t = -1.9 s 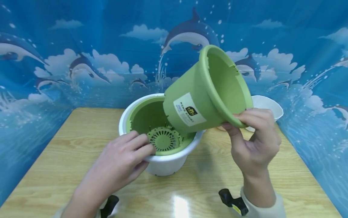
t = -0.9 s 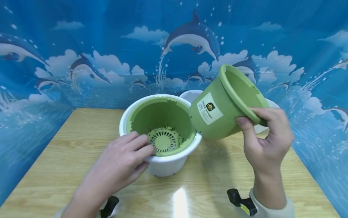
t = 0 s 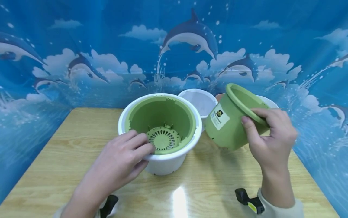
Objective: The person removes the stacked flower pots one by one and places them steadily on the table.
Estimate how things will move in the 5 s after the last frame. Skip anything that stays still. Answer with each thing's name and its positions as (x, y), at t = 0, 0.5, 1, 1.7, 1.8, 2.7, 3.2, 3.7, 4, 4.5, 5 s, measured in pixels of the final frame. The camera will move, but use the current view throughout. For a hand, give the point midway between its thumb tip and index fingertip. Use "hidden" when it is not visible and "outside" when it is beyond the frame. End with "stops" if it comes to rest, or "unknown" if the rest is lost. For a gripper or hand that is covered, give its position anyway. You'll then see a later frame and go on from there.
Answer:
small green flower pot: (237, 118) (240, 130) (247, 138) (254, 138) (254, 138) (258, 135) stops
right hand: (248, 113) (241, 119) (240, 129) (241, 137) (241, 138) (241, 135) (236, 127) (198, 132) (180, 143) (176, 146) (175, 146)

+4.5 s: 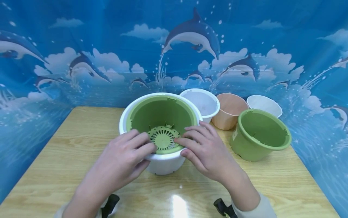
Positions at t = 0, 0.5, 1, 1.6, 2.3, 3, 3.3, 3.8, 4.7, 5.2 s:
large green flower pot: (162, 125) (162, 125) (162, 125) (164, 125) (166, 125) (169, 123) (170, 123) (172, 122) (176, 116) (187, 105)
right hand: (177, 146) (176, 146) (176, 146) (176, 150) (174, 151) (175, 149) (175, 147) (180, 139) (194, 136) (212, 133)

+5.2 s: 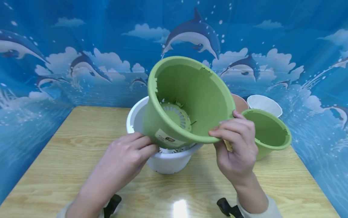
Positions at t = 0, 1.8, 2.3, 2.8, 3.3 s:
large green flower pot: (188, 104) hidden (226, 145) (218, 149) (220, 143)
large white flower pot: (166, 134) (142, 129) (139, 127) (139, 125) (150, 124)
left hand: (154, 152) (136, 153) (135, 148) (137, 147) (146, 144)

